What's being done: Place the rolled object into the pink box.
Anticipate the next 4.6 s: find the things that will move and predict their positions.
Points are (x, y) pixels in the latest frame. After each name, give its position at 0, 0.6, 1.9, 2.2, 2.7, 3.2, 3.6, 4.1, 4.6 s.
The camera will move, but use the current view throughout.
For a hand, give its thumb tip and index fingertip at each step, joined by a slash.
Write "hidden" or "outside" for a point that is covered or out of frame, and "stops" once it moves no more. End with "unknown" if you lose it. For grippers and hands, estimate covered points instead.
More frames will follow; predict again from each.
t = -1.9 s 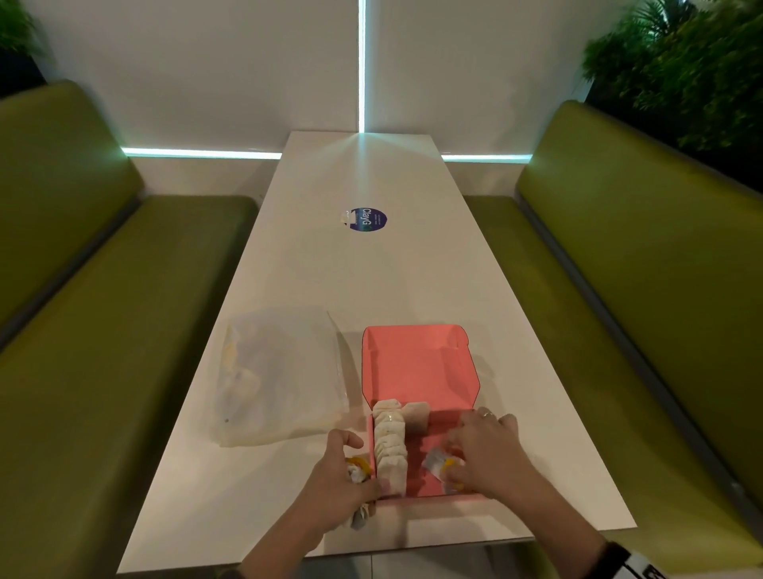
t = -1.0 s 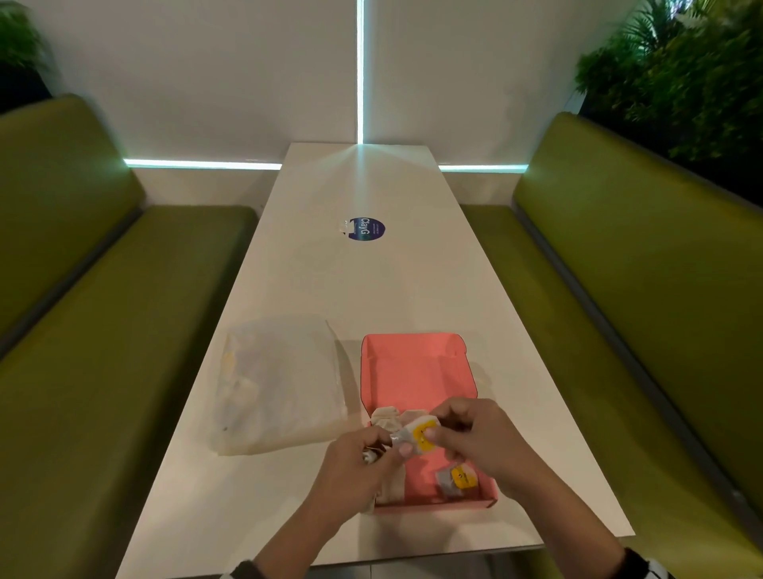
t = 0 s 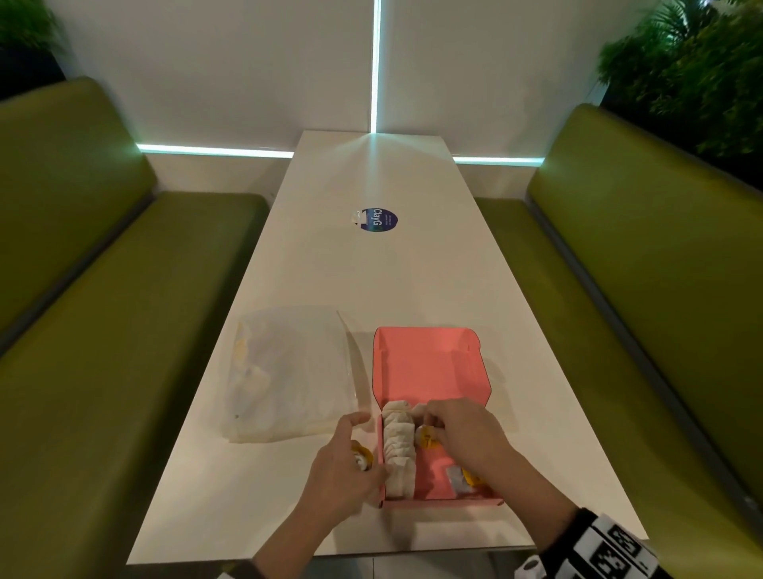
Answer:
tea bag with yellow tag: (427, 437) (432, 463) (423, 418) stops
tea bag with yellow tag: (464, 479) (464, 479) (439, 457) (425, 439) (460, 453) (431, 458) (424, 444) (421, 434) (419, 437)
bunch of tea bags: (361, 457) (361, 460) (379, 463) (386, 452) (361, 440) (363, 469) (363, 468) (365, 470) (355, 471)
left hand: (389, 459)/(372, 413) (389, 459)/(373, 414) (418, 463)/(416, 432) (424, 446)/(422, 456) (398, 430)/(390, 402) (395, 478)/(373, 410) (393, 478)/(376, 414) (395, 476)/(374, 415) (379, 468)/(372, 426)
right hand: (429, 424)/(426, 431) (437, 437)/(431, 442) (444, 450)/(454, 452) (438, 442)/(438, 432) (460, 414)/(468, 418) (436, 442)/(437, 443) (419, 425)/(433, 419) (423, 443)/(424, 434) (457, 491)/(446, 490)

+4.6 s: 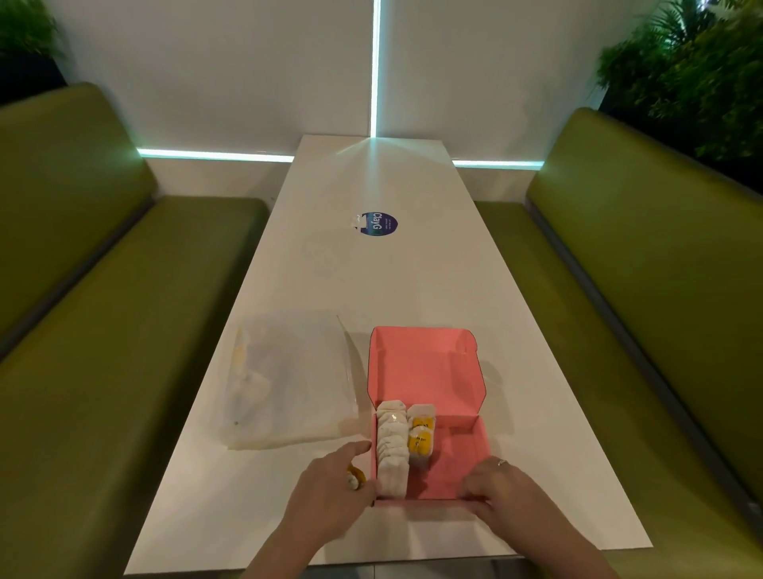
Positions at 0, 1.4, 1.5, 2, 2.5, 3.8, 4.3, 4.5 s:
pink cardboard box: (428, 412) (415, 390) stops
tea bag with yellow tag: hidden (415, 423) (415, 426) (428, 432) (436, 425) (433, 437) (431, 430) (427, 423)
bunch of tea bags: (355, 479) (387, 496) (386, 495) (396, 498) (386, 447) (389, 446) (399, 479) (401, 472)
left hand: (380, 475)/(372, 433) (415, 427)/(425, 444) (415, 431)/(423, 437) (431, 432)/(420, 440) (441, 436)/(433, 432) (428, 432)/(420, 449) (431, 425)/(428, 440) (421, 415)/(429, 424)
right hand: (459, 499)/(447, 497) (416, 456)/(421, 444) (436, 423)/(452, 420) (435, 436)/(438, 436) (437, 431)/(444, 385) (440, 434)/(447, 396) (436, 438)/(448, 441) (445, 440)/(449, 451)

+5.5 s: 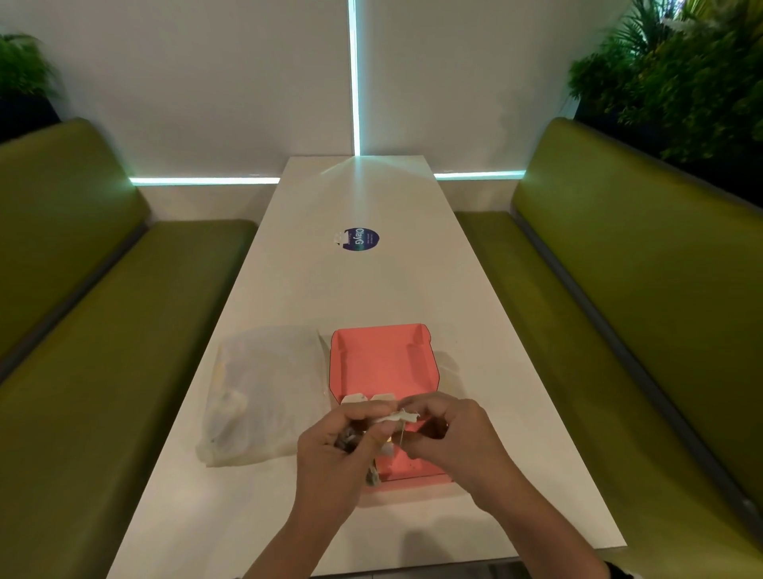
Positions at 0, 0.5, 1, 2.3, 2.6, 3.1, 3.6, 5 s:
tea bag with yellow tag: (397, 421) (388, 415) (415, 394) (379, 435) (379, 432) (372, 431) stops
bunch of tea bags: (352, 442) (362, 463) (337, 471) hidden hidden (332, 472) (353, 447) (347, 462)
left hand: (390, 429)/(393, 419) (382, 415)/(381, 425) (356, 417)/(355, 410) (350, 462)/(334, 429) (350, 461)/(334, 428) (321, 396)/(349, 420) (360, 396)/(365, 411) (368, 410)/(375, 435)
right hand: (394, 436)/(390, 418) (393, 443)/(390, 413) (409, 406)/(415, 402) (387, 447)/(400, 419) (389, 438)/(383, 436) (375, 436)/(378, 431) (369, 436)/(373, 424) (378, 442)/(374, 426)

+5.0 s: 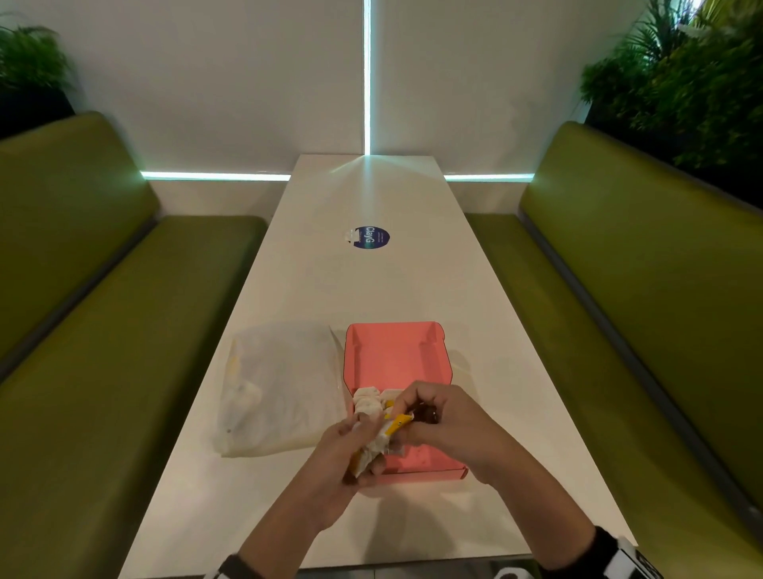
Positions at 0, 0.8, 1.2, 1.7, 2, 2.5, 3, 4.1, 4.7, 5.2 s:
tea bag with yellow tag: (393, 429) (421, 400) (409, 483) (398, 443) (392, 422) (393, 440) (381, 434) (385, 420) (413, 414) (405, 436)
bunch of tea bags: (366, 455) (340, 449) (340, 426) (368, 446) (354, 431) (351, 445) (339, 448) (350, 445) (337, 440) (337, 462)
left hand: (387, 404)/(394, 429) (331, 389)/(360, 429) (365, 406)/(375, 408) (409, 445)/(409, 437) (392, 413)/(397, 421) (391, 430)/(394, 439) (377, 423)/(381, 427) (384, 419)/(386, 422) (366, 421)/(358, 411) (360, 444)/(335, 417)
right hand: (397, 436)/(393, 420) (418, 413)/(418, 411) (407, 462)/(407, 457) (399, 436)/(404, 428) (397, 445)/(412, 412) (409, 427)/(410, 386) (412, 446)/(417, 466) (393, 455)/(396, 408) (413, 438)/(414, 427) (404, 449)/(404, 446)

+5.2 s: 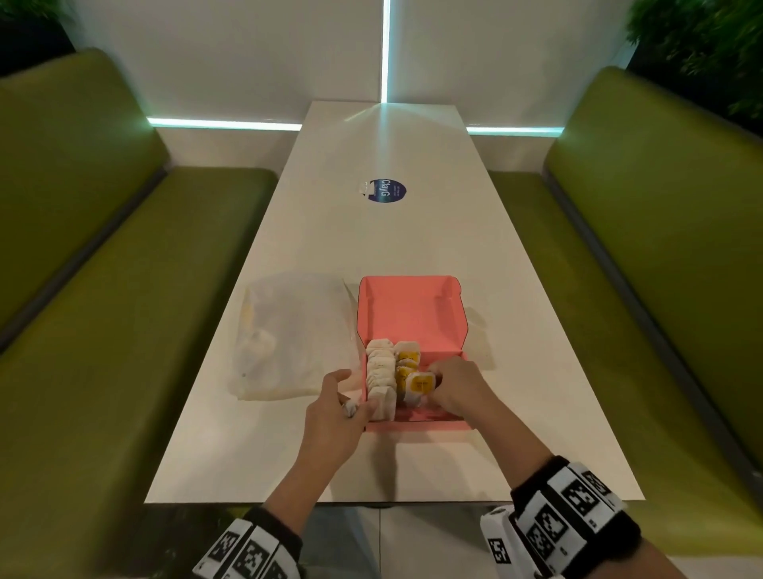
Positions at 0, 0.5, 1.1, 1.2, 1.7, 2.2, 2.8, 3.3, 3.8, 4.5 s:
tea bag with yellow tag: (418, 387) (408, 393) (407, 387) (407, 389) (407, 386) hidden hidden hidden (409, 369) (409, 369)
tea bag with yellow tag: hidden hidden hidden hidden hidden (371, 395) (375, 395) (382, 387) (420, 401) (406, 411)
left hand: (374, 392)/(348, 366) (374, 393)/(360, 377) (374, 392)/(360, 376) (374, 392)/(360, 376) (375, 390)/(359, 377) (329, 342)/(378, 350) (335, 343)/(386, 350) (343, 343)/(395, 359) (352, 347)/(377, 363) (398, 381)/(419, 375)
right hand: (417, 399)/(417, 396) (420, 394)/(421, 390) (401, 392)/(417, 392) (403, 407)/(423, 395) (406, 401)/(414, 396) (371, 405)/(383, 386) (373, 413)/(377, 392) (399, 374)/(391, 376) (420, 383)/(417, 386) (417, 393)/(395, 390)

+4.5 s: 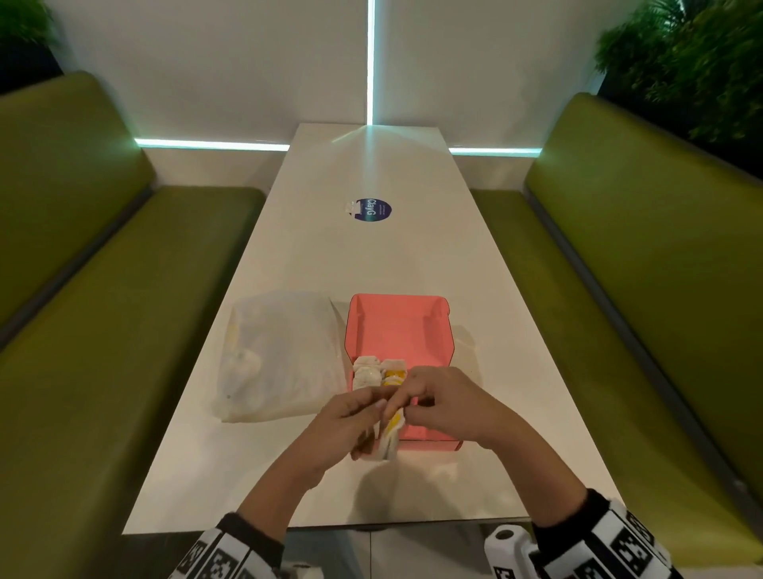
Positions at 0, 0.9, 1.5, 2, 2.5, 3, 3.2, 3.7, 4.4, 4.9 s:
tea bag with yellow tag: (391, 430) (394, 420) (382, 385) (380, 387) (387, 399) (390, 395) (388, 389) (391, 405) (410, 391) (397, 420)
left hand: (382, 399)/(404, 393) (391, 405)/(391, 371) (380, 389)/(381, 406) (370, 392)/(375, 381) (372, 401)/(380, 390) (381, 399)/(384, 399) (382, 397)/(381, 412) (364, 394)/(373, 362) (367, 402)/(347, 372) (363, 423)/(339, 390)
right hand: (401, 411)/(379, 409) (396, 417)/(402, 414) (379, 410)/(389, 401) (387, 394)/(390, 398) (386, 394)/(383, 379) (392, 420)/(395, 398) (390, 414)/(388, 377) (393, 385)/(400, 385) (412, 397)/(417, 395) (383, 424)/(398, 411)

